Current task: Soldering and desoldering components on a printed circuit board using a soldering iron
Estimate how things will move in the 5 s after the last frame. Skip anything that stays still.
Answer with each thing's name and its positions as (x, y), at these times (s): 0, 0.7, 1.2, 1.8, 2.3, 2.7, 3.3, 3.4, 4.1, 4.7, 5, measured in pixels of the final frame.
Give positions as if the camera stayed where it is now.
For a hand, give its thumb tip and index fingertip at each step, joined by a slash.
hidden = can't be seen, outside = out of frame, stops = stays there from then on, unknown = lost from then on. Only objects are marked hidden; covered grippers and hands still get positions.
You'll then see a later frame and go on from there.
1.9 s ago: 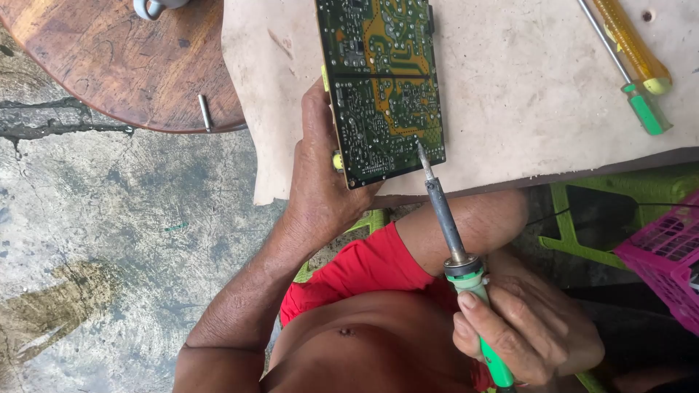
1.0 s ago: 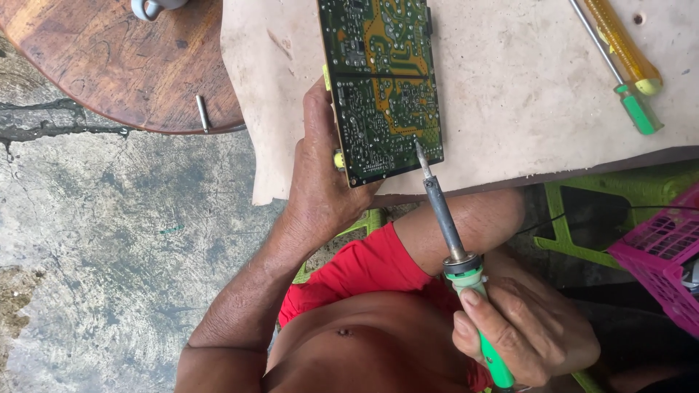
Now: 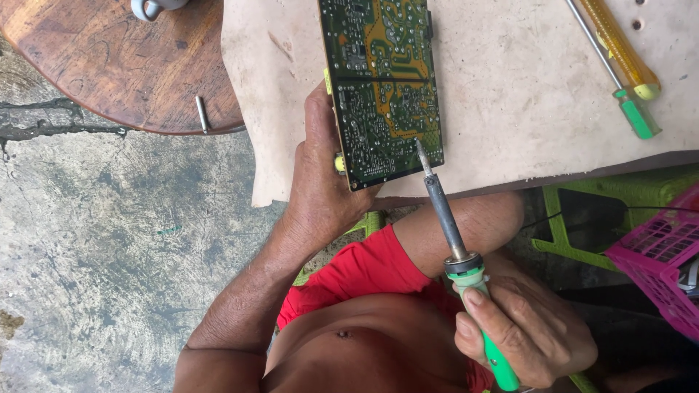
right hand: (469, 319)/(469, 290) (469, 320)/(478, 289) (476, 325)/(477, 295) (481, 324)/(491, 294) (485, 324)/(486, 293) (468, 322)/(467, 296) (471, 322)/(477, 294) (472, 321)/(480, 296) (482, 322)/(487, 294) (477, 321)/(488, 294) (469, 318)/(480, 290)

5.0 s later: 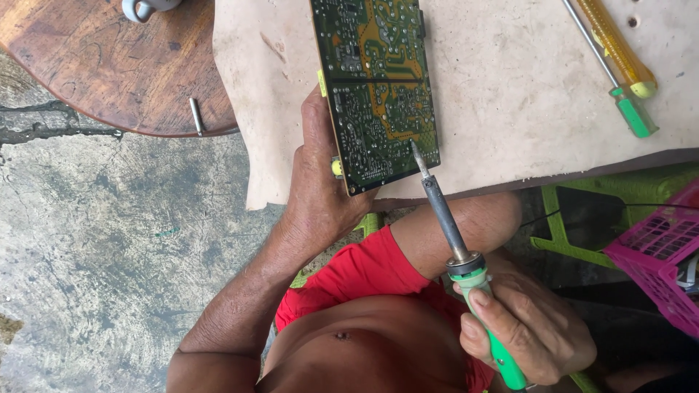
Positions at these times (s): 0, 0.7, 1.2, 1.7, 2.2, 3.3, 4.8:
right hand: (468, 320)/(479, 292) (479, 320)/(483, 289) (479, 323)/(488, 291) (484, 326)/(486, 299) (481, 324)/(482, 296) (483, 328)/(487, 297) (480, 332)/(498, 299)

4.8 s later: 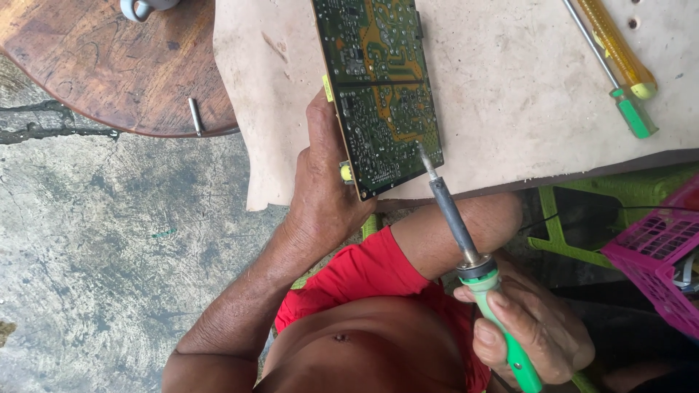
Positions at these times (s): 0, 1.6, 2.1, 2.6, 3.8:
large green and yellow circuit board: (381, 84) (363, 106) (363, 106) (363, 106) hidden
green-handled soldering iron: (476, 269) (652, 228) (682, 232) (663, 243) (655, 284)
left hand: (374, 161)/(338, 78) outside unknown
right hand: (481, 331)/(499, 298) (555, 271)/(610, 260) (598, 271)/(640, 263) (595, 281)/(633, 272) (591, 324)/(627, 312)

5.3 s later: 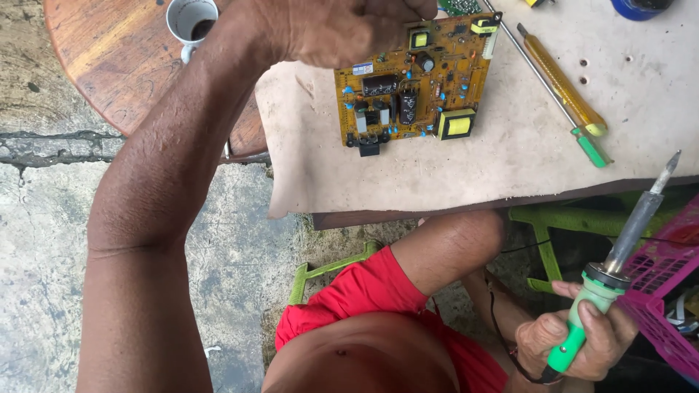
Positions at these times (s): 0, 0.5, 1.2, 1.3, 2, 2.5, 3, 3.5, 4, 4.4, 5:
large green and yellow circuit board: (415, 81) (426, 87) (433, 113) (420, 134) (404, 149) (389, 138) (388, 118) stops
green-handled soldering iron: (606, 277) (596, 275) (594, 277) (588, 277) (560, 277) (509, 274) (476, 257) (453, 230) (444, 227) stops
left hand: (389, 43)/(419, 39) (436, 93)/(404, 39) (441, 118)/(445, 91) (430, 135)/(433, 117) (389, 189)/(327, 131) (356, 189)/(345, 115) (356, 161)/(368, 109) (371, 142)/(365, 107) (362, 147)/(366, 109) (361, 150)/(366, 109) (368, 145)/(363, 110)
right hand: (563, 322)/(591, 305) (554, 317)/(579, 303) (551, 319)/(579, 306) (547, 322)/(573, 307) (523, 326)/(546, 309) (519, 332)/(538, 305) (480, 306)/(496, 282) (457, 267)/(475, 245) (448, 262)/(462, 243) stops

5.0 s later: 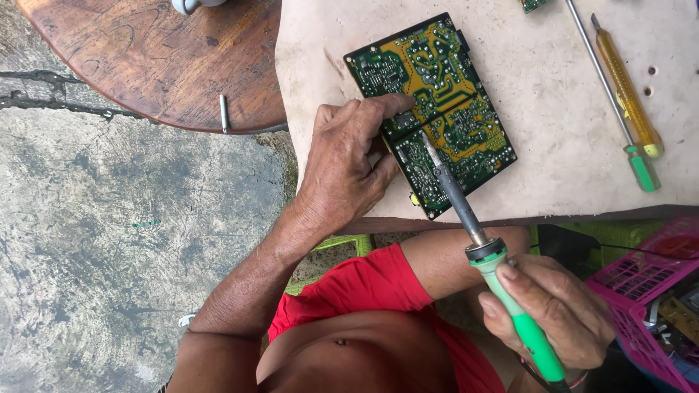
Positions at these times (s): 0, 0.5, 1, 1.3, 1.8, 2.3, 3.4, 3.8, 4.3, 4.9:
green-handled soldering iron: (485, 250) (483, 253) (491, 254) (489, 253) (488, 251) (481, 254) (482, 254) (483, 254) (483, 255) (500, 244)
left hand: (404, 145)/(408, 106) (389, 157)/(409, 105) (394, 156)/(408, 105) (388, 159)/(410, 105) (388, 160)/(411, 104) (386, 162)/(409, 102) (378, 166)/(410, 104) stops
right hand: (488, 293)/(505, 270) (482, 294)/(497, 276) (492, 297)/(511, 280) (491, 295)/(502, 278) (491, 284)/(493, 277) (500, 306)/(482, 283) (493, 302)/(481, 284) (494, 300)/(483, 284) (490, 300)/(487, 287) (504, 275)/(520, 261)

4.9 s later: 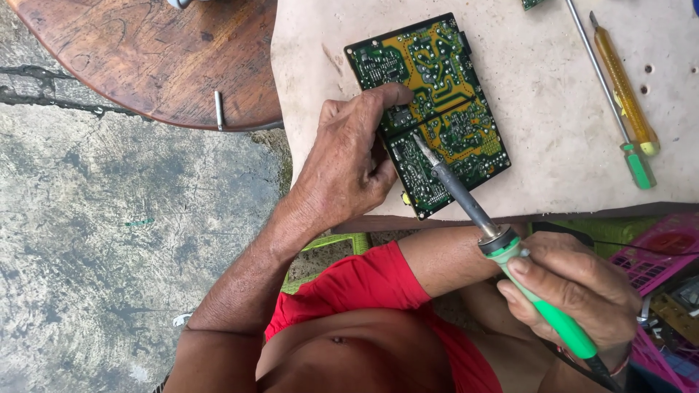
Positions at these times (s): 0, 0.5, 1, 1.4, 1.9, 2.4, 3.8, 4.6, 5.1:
left hand: (372, 165)/(406, 100) (375, 162)/(407, 101) (372, 163)/(404, 100) (376, 165)/(406, 101) (372, 163)/(407, 103) (393, 145)/(406, 108) (396, 146)/(408, 107) (386, 158)/(410, 107) (385, 156)/(409, 116)
right hand: (502, 272)/(518, 259) (492, 275)/(500, 270) (495, 277)/(504, 268) (497, 273)/(510, 265) (496, 279)/(507, 268) (497, 278)/(511, 269) (508, 276)/(520, 260) stops

